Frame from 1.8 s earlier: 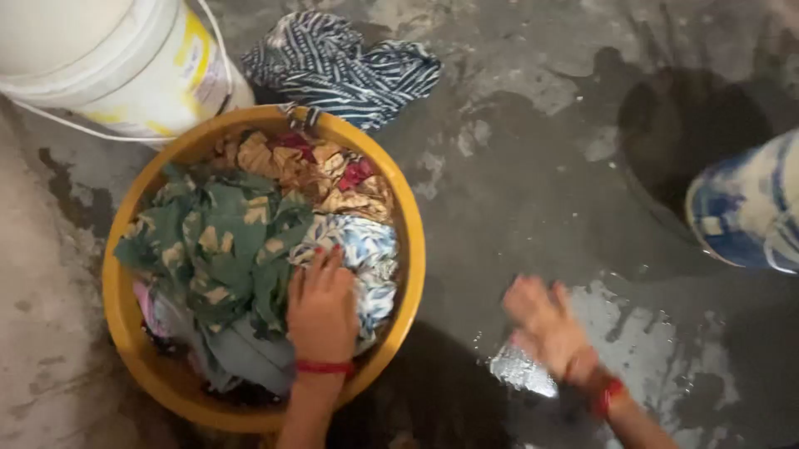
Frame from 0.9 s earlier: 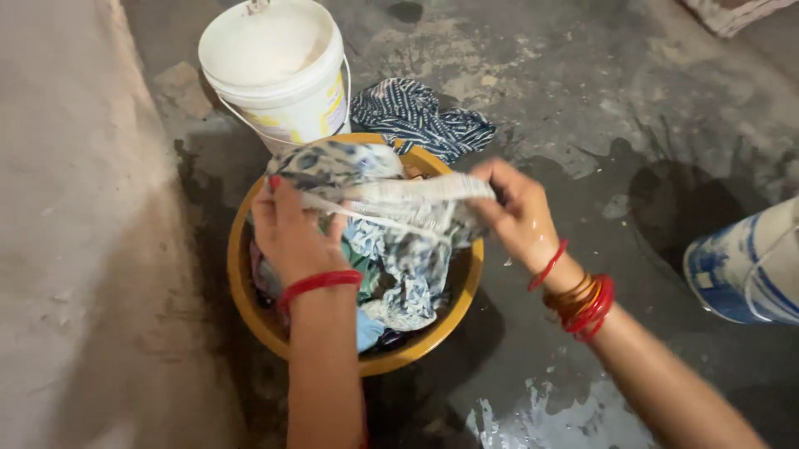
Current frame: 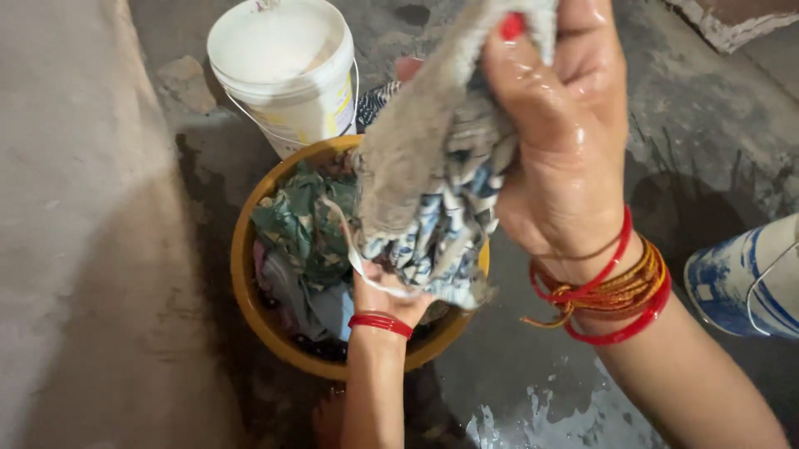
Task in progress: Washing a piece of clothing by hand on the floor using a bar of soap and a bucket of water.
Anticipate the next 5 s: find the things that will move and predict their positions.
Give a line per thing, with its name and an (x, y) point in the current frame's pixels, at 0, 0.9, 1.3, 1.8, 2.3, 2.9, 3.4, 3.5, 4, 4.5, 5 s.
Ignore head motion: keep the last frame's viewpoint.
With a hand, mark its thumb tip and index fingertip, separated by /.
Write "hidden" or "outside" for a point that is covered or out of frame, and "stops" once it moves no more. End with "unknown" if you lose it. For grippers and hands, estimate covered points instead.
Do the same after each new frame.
white garment with blue leaf print: (427, 168) (388, 233) (539, 260) (652, 326) (615, 337) (598, 326) (598, 335) (614, 331) (640, 308) (609, 316) (666, 282)
left hand: (346, 214)/(404, 195) (372, 196)/(389, 207) (452, 209)/(458, 209) (575, 267)/(580, 256) (550, 298)/(536, 284) (556, 398)/(529, 384) (531, 366)/(519, 355) (551, 329)/(549, 313) (565, 273)/(561, 271) (550, 257)/(539, 246) (579, 295)/(578, 256)
right hand: (505, 34)/outside (392, 199)/(388, 190) (571, 260)/(563, 261) (631, 396)/(622, 395) (624, 379)/(630, 369) (643, 388)/(647, 369) (632, 352)/(639, 337) (623, 335)/(626, 324) (631, 300)/(630, 277) (589, 322)/(582, 301) (699, 342)/(712, 316)

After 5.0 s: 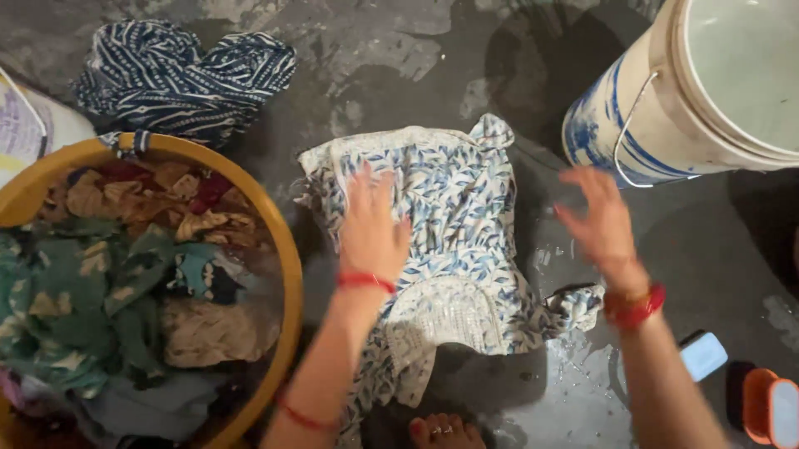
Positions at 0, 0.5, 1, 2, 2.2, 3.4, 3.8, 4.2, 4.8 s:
white garment with blue leaf print: (443, 237) (443, 237) (443, 237) (443, 237) (443, 237) (384, 244) stops
blue soap bar: (703, 355) (678, 333) (375, 297) (388, 244) (372, 285) (392, 320) (417, 326) stops
orange and white scrub brush: (773, 407) (773, 407) (773, 407) (773, 407) hidden hidden hidden (720, 371) (370, 256)
left hand: (407, 218)/(385, 171) (427, 331)/(412, 282) (402, 380)/(395, 337) (401, 384)/(396, 343) (400, 383)/(395, 342) (377, 326)/(365, 307) (384, 280)/(360, 283) (386, 280)/(369, 272) (380, 276)/(360, 268)
right hand: (558, 210)/(566, 176) (655, 335)/(689, 323) (390, 298)/(369, 288) (396, 279)/(367, 265) (400, 297)/(369, 276) (406, 334)/(383, 321) (624, 283)/(637, 280) (644, 319)/(653, 310) (383, 284)/(374, 264)

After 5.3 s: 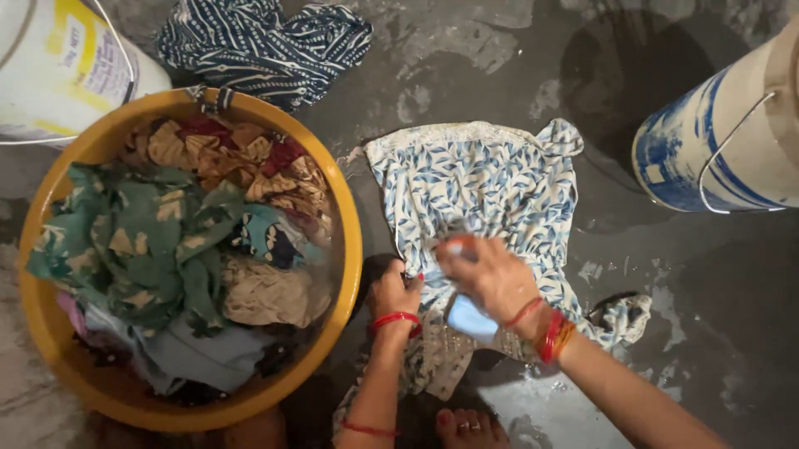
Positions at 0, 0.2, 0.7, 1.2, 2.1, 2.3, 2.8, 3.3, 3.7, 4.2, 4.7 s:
blue soap bar: (472, 318) (472, 318) (472, 318) (472, 318) (472, 318) (472, 318) (472, 318) (467, 318) (463, 318) (468, 281) (490, 207)
orange and white scrub brush: (458, 248) (446, 270) (443, 261) (455, 258) (508, 214) (574, 235) (756, 268) stops
left hand: (422, 277)/(403, 272) (422, 279)/(405, 272) (420, 278)/(404, 270) (421, 280)/(404, 274) (420, 280)/(402, 275) (419, 279)/(401, 275) (416, 275)/(396, 267) (520, 208)/(536, 205) (441, 301)/(429, 275) (445, 376)/(437, 335) (439, 376)/(433, 338)
right hand: (460, 278)/(437, 262) (454, 275)/(441, 257) (457, 288)/(442, 244) (463, 281)/(443, 252) (517, 231)/(511, 195) (579, 229)/(590, 197) outside (595, 185)/(591, 181) (462, 352)/(450, 335) (476, 290)/(448, 278) (503, 227)/(476, 207)

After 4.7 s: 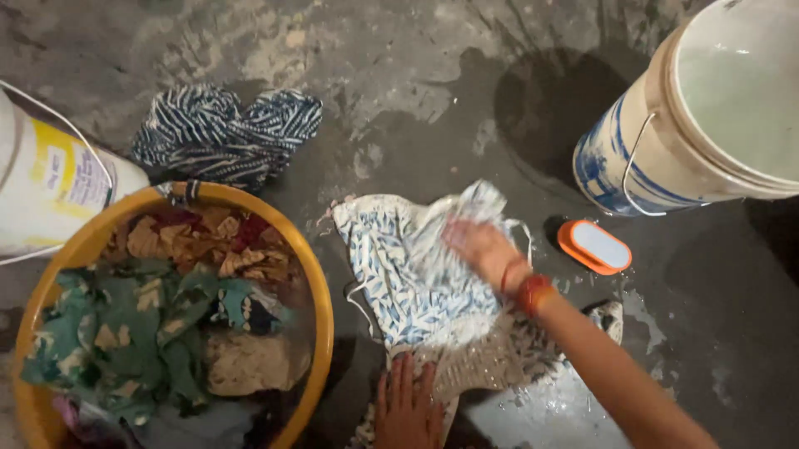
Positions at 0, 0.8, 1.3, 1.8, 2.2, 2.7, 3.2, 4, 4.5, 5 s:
white garment with blue leaf print: (424, 287) (424, 287) (459, 260) (458, 277) (423, 307) (442, 297) (435, 303) (442, 306) (443, 263) (449, 255)
blue soap bar: (457, 233) (395, 236) (395, 230) (381, 312) (413, 229) (462, 221) (417, 235) (466, 236) (474, 241) (488, 281)
left hand: (439, 407)/(427, 368) (443, 401)/(427, 363) (440, 385)/(423, 346) (417, 380)/(412, 367) (438, 386)/(428, 378) (386, 313)/(384, 298) (403, 345)/(395, 339) (392, 319)/(371, 322) (402, 248)/(384, 210) (405, 405)/(381, 366)
right hand: (473, 250)/(443, 235) (403, 258)/(372, 240) (396, 249)/(382, 227) (395, 332)/(367, 327) (416, 258)/(385, 239) (483, 242)/(443, 220) (432, 255)/(395, 239) (470, 258)/(456, 243) (477, 256)/(464, 231) (480, 304)/(466, 272)

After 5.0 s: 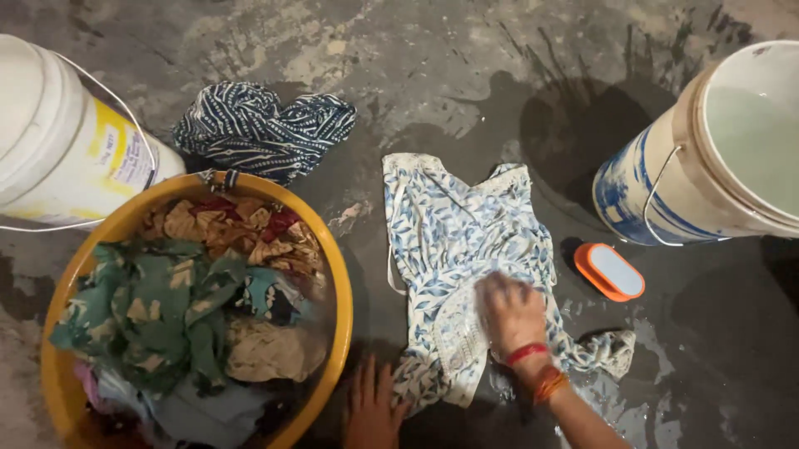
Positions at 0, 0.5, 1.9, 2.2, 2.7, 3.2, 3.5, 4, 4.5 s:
white garment with blue leaf print: (464, 259) (462, 262) (461, 241) (462, 240) (466, 231) (463, 238) stops
blue soap bar: (499, 288) (497, 310) (518, 271) (529, 284) (526, 268) (478, 276) (460, 320) (462, 289) (520, 291)
left hand: (406, 404)/(386, 363) (375, 385)/(377, 391) (472, 317)/(465, 299) (464, 297)/(459, 295) (479, 280)/(478, 276) (458, 373)/(459, 355) (457, 372)/(458, 355) (456, 378)/(454, 362) (458, 376)/(455, 361)
right hand: (491, 310)/(479, 277) (490, 326)/(487, 300) (522, 266)/(518, 248) (541, 274)/(532, 255) (507, 285)/(508, 259) (490, 295)/(456, 283) (472, 344)/(445, 331) (476, 310)/(443, 299) (514, 323)/(499, 286)

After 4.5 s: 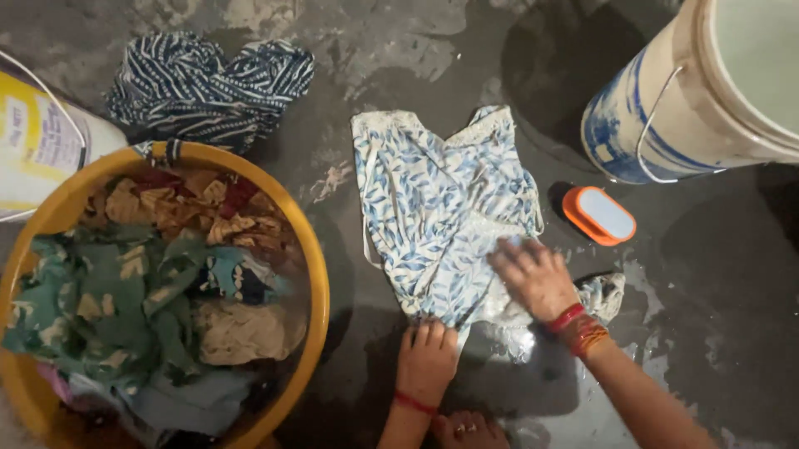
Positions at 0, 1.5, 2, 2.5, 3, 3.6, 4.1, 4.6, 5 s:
white garment with blue leaf print: (447, 218) (447, 218) (429, 221) (414, 222) (412, 234) stops
blue soap bar: (512, 256) (573, 291) (604, 244) (513, 232) (587, 260) (462, 297) (481, 285) (535, 260) (567, 269)
left hand: (452, 345)/(448, 331) (421, 305)/(423, 266) (423, 295)/(422, 289) (414, 302)/(421, 286) (474, 348)/(478, 333) (460, 340)/(437, 284) (461, 341)/(437, 285) (458, 341)/(438, 288) (491, 343)/(471, 310)
right hand: (507, 288)/(490, 252) (552, 291)/(566, 283) (582, 239)/(585, 244) (499, 239)/(504, 209) (575, 264)/(572, 247) (484, 299)/(474, 278) (484, 318)/(464, 293) (516, 282)/(516, 250) (544, 273)/(566, 262)

